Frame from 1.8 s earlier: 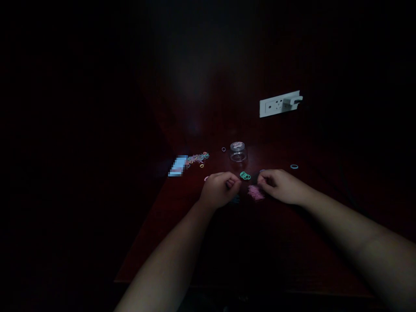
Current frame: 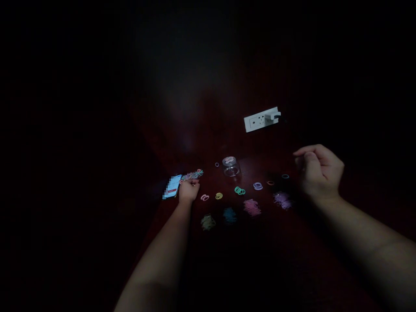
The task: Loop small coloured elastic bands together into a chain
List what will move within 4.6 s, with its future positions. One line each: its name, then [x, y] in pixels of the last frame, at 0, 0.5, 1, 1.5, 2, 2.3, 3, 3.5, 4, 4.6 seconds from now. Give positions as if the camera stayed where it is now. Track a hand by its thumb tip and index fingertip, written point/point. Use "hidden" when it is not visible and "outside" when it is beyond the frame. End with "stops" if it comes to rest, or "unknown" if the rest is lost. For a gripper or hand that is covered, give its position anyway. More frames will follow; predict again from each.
thin purple elastic band: hidden hidden hidden hidden [235, 194] [243, 204] [242, 199] [243, 204] stops
left hand: [197, 184]/[197, 183] [193, 182]/[195, 183] [187, 184]/[189, 182] [192, 182]/[193, 184] [228, 193]/[228, 197] [240, 202]/[239, 206] [235, 205]/[234, 208] [241, 206]/[240, 208] [240, 207]/[239, 210] [239, 208]/[238, 211]
right hand: [305, 153]/[294, 156] [298, 157]/[288, 160] [294, 158]/[285, 162] [291, 159]/[282, 162] [247, 198]/[246, 195] [244, 208]/[247, 205] [244, 199]/[249, 202] [243, 204]/[247, 206] [245, 202]/[247, 202] [245, 203]/[249, 206]

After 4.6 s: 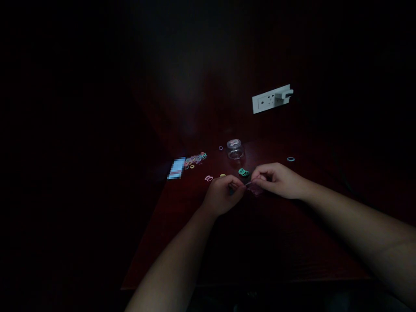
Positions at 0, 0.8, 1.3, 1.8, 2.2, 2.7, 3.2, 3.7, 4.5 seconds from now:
thin purple elastic band: [248, 184] [249, 184] [248, 183] [248, 183] [248, 184] [249, 183] [249, 182] [263, 170] [286, 175]
left hand: [244, 187]/[243, 190] [247, 188]/[247, 185] [245, 187]/[245, 186] [244, 186]/[243, 187] [245, 187]/[244, 187] [244, 186]/[244, 188] [244, 186]/[243, 189] [238, 184]/[237, 187] [228, 179]/[227, 181]
right hand: [251, 182]/[254, 186] [250, 185]/[253, 188] [250, 184]/[252, 188] [251, 184]/[253, 187] [251, 185]/[253, 187] [251, 184]/[253, 187] [251, 182]/[255, 188] [264, 172]/[271, 176] [286, 175]/[292, 177]

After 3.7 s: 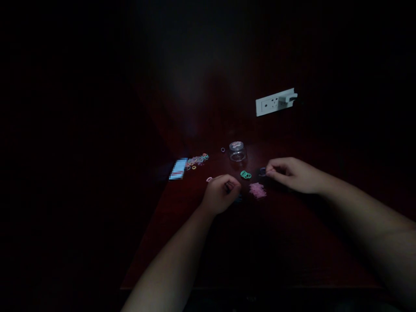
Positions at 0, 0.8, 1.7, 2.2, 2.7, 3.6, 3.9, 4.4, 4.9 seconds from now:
yellow elastic band: [194, 167] [194, 167] [194, 167] hidden hidden [254, 180] stops
thin purple elastic band: [265, 172] [288, 178] hidden hidden hidden hidden hidden hidden hidden
left hand: [239, 186]/[238, 189] [229, 181]/[228, 182] [194, 178]/[193, 170] [199, 175]/[198, 168] [196, 173]/[197, 171] [259, 185]/[259, 181] [258, 186]/[258, 181] [255, 182]/[256, 179] [254, 184]/[254, 184]
right hand: [266, 174]/[273, 179] [289, 178]/[295, 180] [279, 167]/[280, 172] [276, 161]/[277, 168] [275, 161]/[276, 167] [255, 187]/[261, 191] stops

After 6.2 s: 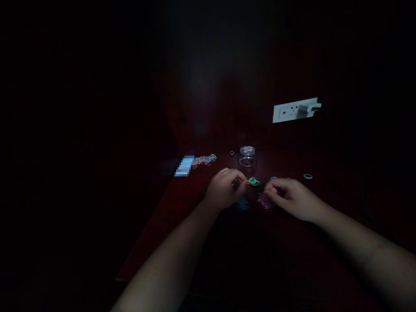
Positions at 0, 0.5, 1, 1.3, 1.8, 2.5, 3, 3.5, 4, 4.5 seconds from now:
yellow elastic band: [248, 182] [229, 178] [230, 177] [230, 177] [230, 178] [232, 181] stops
left hand: [243, 181]/[243, 182] [227, 177]/[225, 178] [227, 176]/[227, 174] [227, 176]/[228, 175] [228, 177]/[227, 177] [228, 183]/[232, 179] [225, 167]/[228, 166] [232, 160]/[230, 157] [226, 161]/[231, 156] [229, 159]/[232, 157]

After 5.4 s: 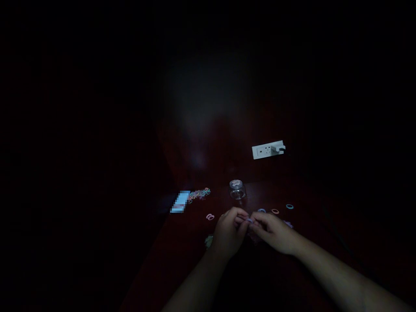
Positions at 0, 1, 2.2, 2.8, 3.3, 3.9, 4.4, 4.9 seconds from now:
thick lavender elastic band: [249, 220] [251, 221] [251, 220] [253, 221] [263, 207] [256, 216] [271, 203] [301, 183]
left hand: [247, 223]/[249, 218] [250, 228]/[255, 224] [250, 229]/[249, 220] [248, 226]/[248, 228] [246, 224]/[246, 226] [251, 230]/[251, 232] [241, 221]/[240, 224] [237, 219]/[236, 222]
right hand: [248, 226]/[255, 233] [250, 224]/[253, 229] [252, 224]/[255, 228] [254, 220]/[257, 225] [261, 207]/[265, 212] [257, 220]/[259, 224] [268, 202]/[271, 205] [296, 183]/[299, 186]

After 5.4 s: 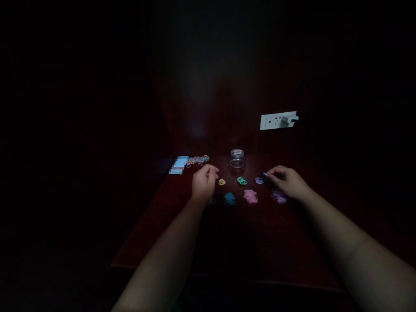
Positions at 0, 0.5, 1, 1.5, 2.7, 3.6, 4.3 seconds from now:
left hand: [214, 168]/[218, 172] [186, 172]/[190, 175] [198, 175]/[202, 179] [198, 175]/[202, 179] [198, 175]/[201, 173] [200, 167]/[201, 164] [200, 167]/[201, 165]
right hand: [267, 175]/[266, 177] [266, 175]/[266, 178] [263, 178]/[263, 179] [263, 178]/[262, 180] [257, 179]/[256, 181] [251, 182]/[252, 188] [256, 179]/[258, 185]

